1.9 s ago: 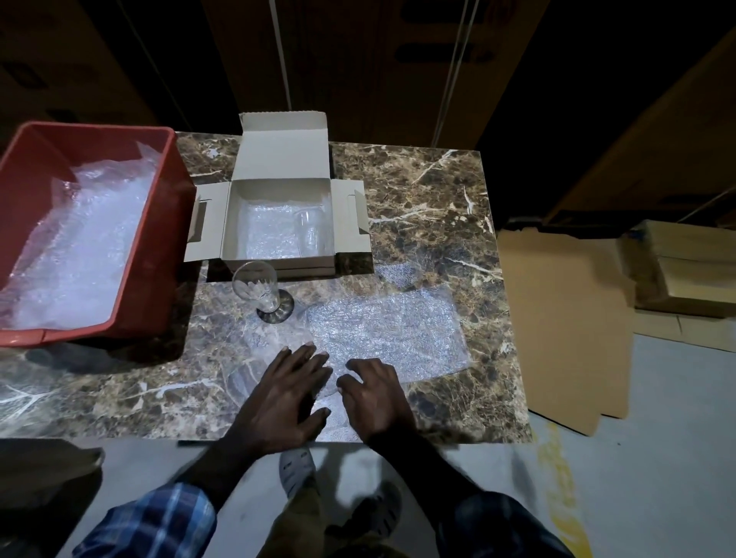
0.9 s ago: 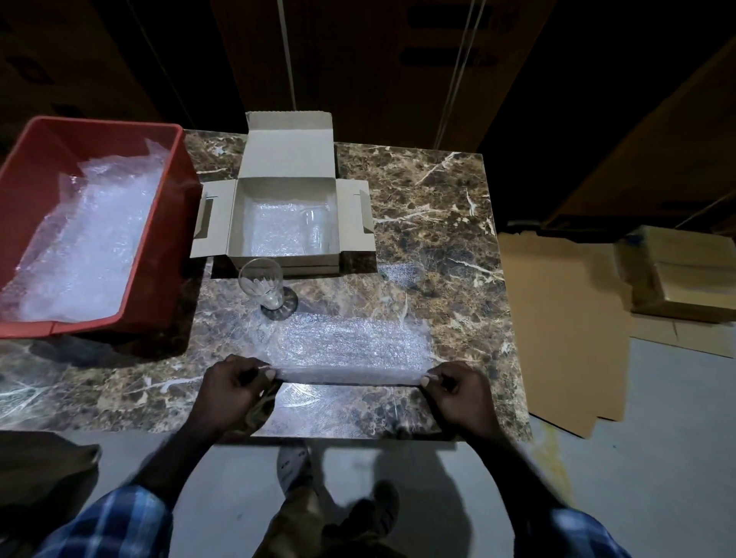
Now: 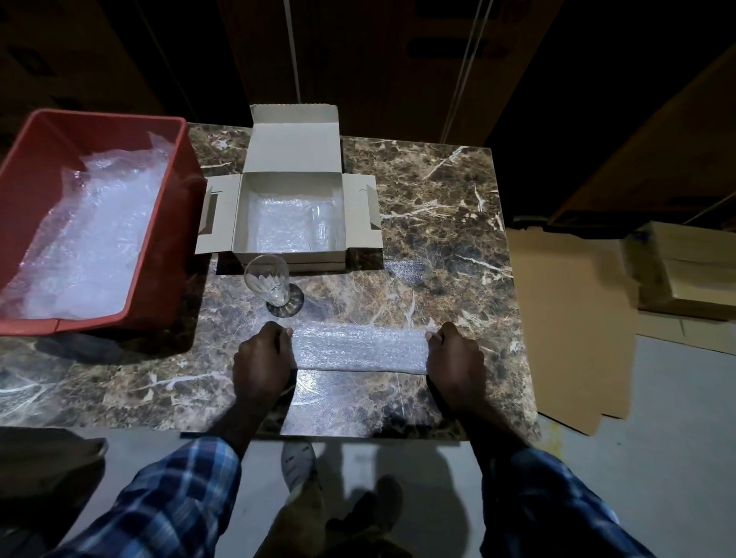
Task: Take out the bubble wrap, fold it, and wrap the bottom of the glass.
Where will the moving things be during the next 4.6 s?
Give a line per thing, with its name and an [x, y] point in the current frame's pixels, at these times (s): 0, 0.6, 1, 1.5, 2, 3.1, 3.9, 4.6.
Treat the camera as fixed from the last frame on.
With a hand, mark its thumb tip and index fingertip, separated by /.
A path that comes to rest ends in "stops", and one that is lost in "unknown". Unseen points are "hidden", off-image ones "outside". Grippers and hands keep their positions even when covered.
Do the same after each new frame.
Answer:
left hand: [286, 329]/[281, 340] [299, 338]/[289, 324] [343, 367]/[341, 334] [327, 367]/[315, 331] [317, 374]/[300, 332] [304, 344]/[302, 354] [298, 327]/[282, 332] [294, 322]/[276, 327]
right hand: [435, 330]/[442, 337] [397, 340]/[404, 323] [361, 364]/[368, 336] [394, 362]/[412, 329] [412, 373]/[429, 339] [422, 361]/[417, 359] [422, 339]/[435, 328] [352, 374]/[351, 337]

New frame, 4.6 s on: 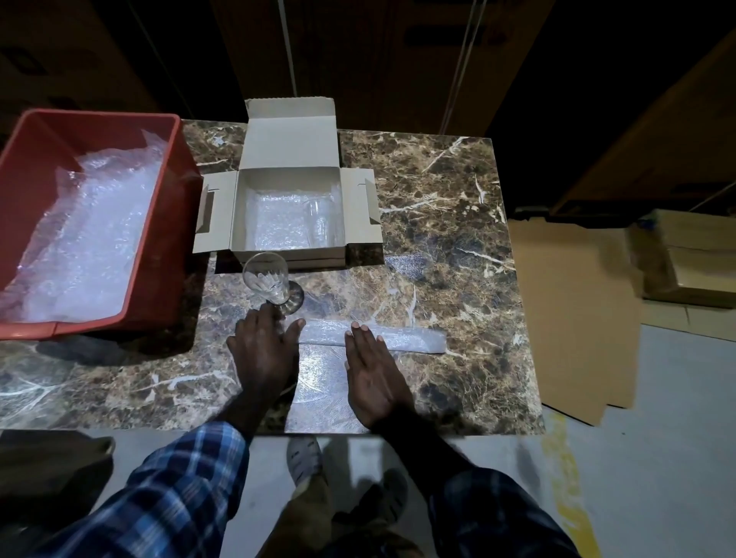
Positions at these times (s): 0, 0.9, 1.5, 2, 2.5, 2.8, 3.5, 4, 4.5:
bubble wrap sheet: [359, 336] [356, 334] [361, 335] [361, 332] [363, 327] [346, 324] [318, 324] [320, 331] [316, 331]
left hand: [295, 320]/[276, 325] [303, 359]/[289, 324] [367, 373]/[358, 338] [371, 372]/[361, 338] [355, 362]/[360, 332] [344, 341]/[354, 340] [319, 317]/[293, 325] [284, 325]/[287, 330] [270, 329]/[271, 333]
right hand: [354, 371]/[352, 334] [412, 359]/[423, 332] [431, 340]/[446, 332] [435, 328]/[438, 330] [365, 331]/[380, 331] [364, 333]/[368, 331] [349, 354]/[341, 342] [352, 344]/[351, 332] [354, 346]/[353, 339]

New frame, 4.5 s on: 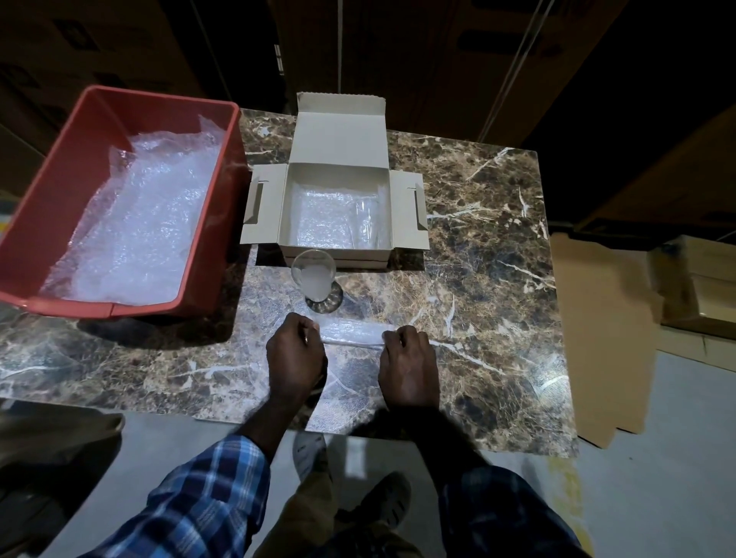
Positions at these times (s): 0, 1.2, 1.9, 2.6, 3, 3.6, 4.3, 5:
left hand: [309, 327]/[310, 331] [329, 368]/[338, 330] [351, 370]/[355, 336] [369, 378]/[369, 345] [341, 370]/[340, 345] [336, 358]/[339, 332] [339, 339]/[336, 332] [347, 351]/[347, 335]
right hand: [391, 350]/[389, 344] [364, 357]/[366, 327] [380, 342]/[386, 346] [377, 346]/[379, 338] [365, 347]/[361, 338] [365, 344]/[364, 342] [360, 340]/[370, 342] [359, 349]/[356, 339]

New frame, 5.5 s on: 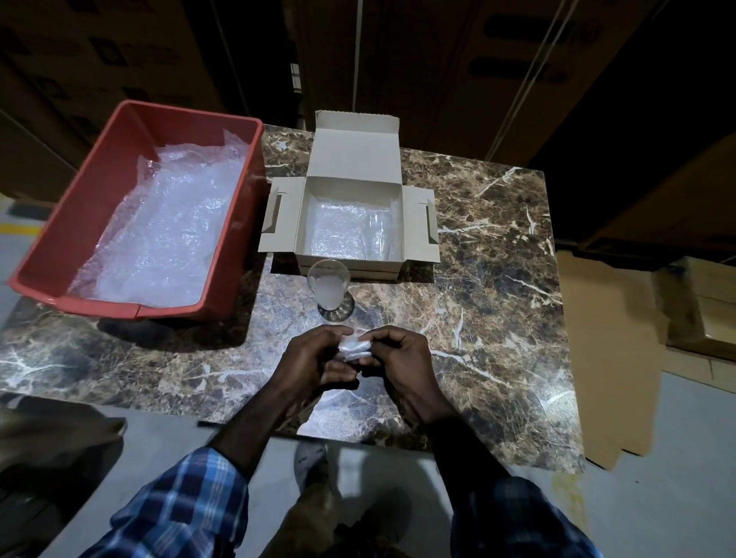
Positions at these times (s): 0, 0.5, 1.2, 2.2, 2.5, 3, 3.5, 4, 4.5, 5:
bubble wrap sheet: [354, 346] [334, 288] [326, 291] [328, 283] [327, 285] [333, 289] stops
left hand: [340, 341]/[354, 339] [324, 293]/[319, 287] [319, 286]/[319, 273] [323, 291]/[324, 276] [319, 291]/[317, 279] [325, 291]/[320, 300] [331, 298]/[332, 308] [330, 291]/[338, 297] [326, 287]/[336, 292] [324, 281]/[332, 304]
right hand: [367, 349]/[358, 343] [342, 294]/[337, 278] [335, 285]/[333, 271] [324, 282]/[328, 290] [329, 285]/[338, 288] [337, 293]/[344, 298] [331, 296]/[346, 292] [332, 306]/[343, 297] [329, 309]/[347, 300] [338, 311]/[337, 301]

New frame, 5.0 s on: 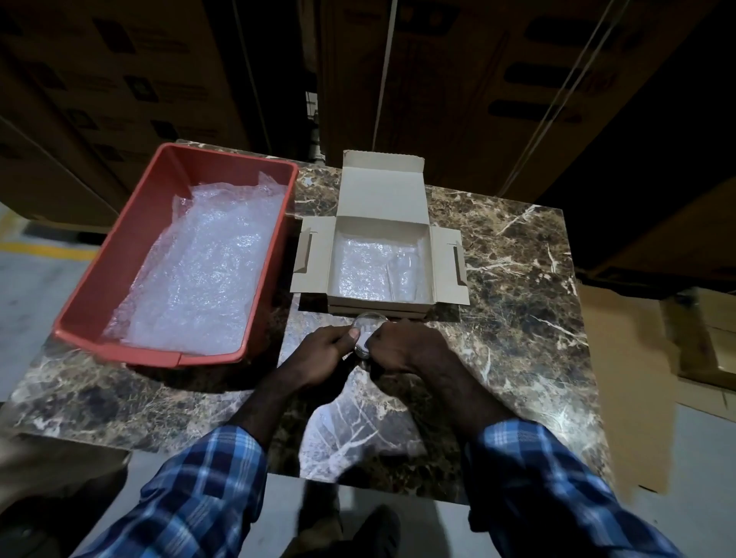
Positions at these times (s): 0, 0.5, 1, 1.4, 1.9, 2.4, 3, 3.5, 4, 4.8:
bubble wrap sheet: [204, 267] [204, 267] [204, 267] [204, 267] [204, 267] [195, 256] [152, 246] [170, 217] [417, 230] [531, 383]
left hand: [357, 324]/[364, 347] [355, 345]/[347, 331] [283, 329]/[280, 305] [138, 315]/[156, 286] [137, 316]/[149, 316] [161, 254]/[164, 256] [106, 160]/[103, 154] [92, 108]/[74, 93] [320, 111]/[323, 96] [406, 428]/[418, 432]
right hand: [372, 356]/[369, 344] [403, 349]/[392, 337] [329, 331]/[314, 321] [187, 313]/[177, 302] [191, 342]/[182, 333] [176, 291]/[192, 285] [188, 186]/[198, 192] [274, 187]/[263, 194] [570, 175]/[551, 153] [582, 457]/[579, 459]

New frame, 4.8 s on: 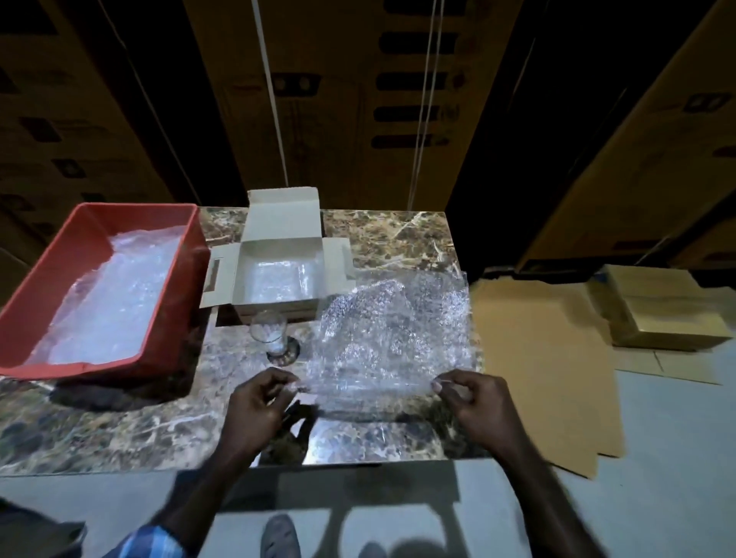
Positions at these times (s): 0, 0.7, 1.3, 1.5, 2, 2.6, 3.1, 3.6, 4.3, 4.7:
bubble wrap sheet: [389, 336] [380, 373] [385, 362] [384, 361] [384, 360] [381, 361] [380, 365] stops
left hand: [295, 393]/[299, 391] [308, 371]/[315, 372] [319, 332]/[315, 338] [320, 331]/[315, 336] [328, 339]/[320, 341] [339, 371]/[330, 359] [358, 381]/[352, 353] [368, 370]/[360, 342] [369, 392]/[357, 357] [376, 411]/[366, 373]
right hand: [436, 386]/[432, 387] [439, 393]/[447, 409] [439, 333]/[448, 351] [435, 329]/[442, 341] [434, 325]/[442, 332] [413, 342]/[415, 339] [382, 376]/[396, 346] [382, 362]/[388, 339] [383, 381]/[396, 351] [392, 406]/[397, 374]

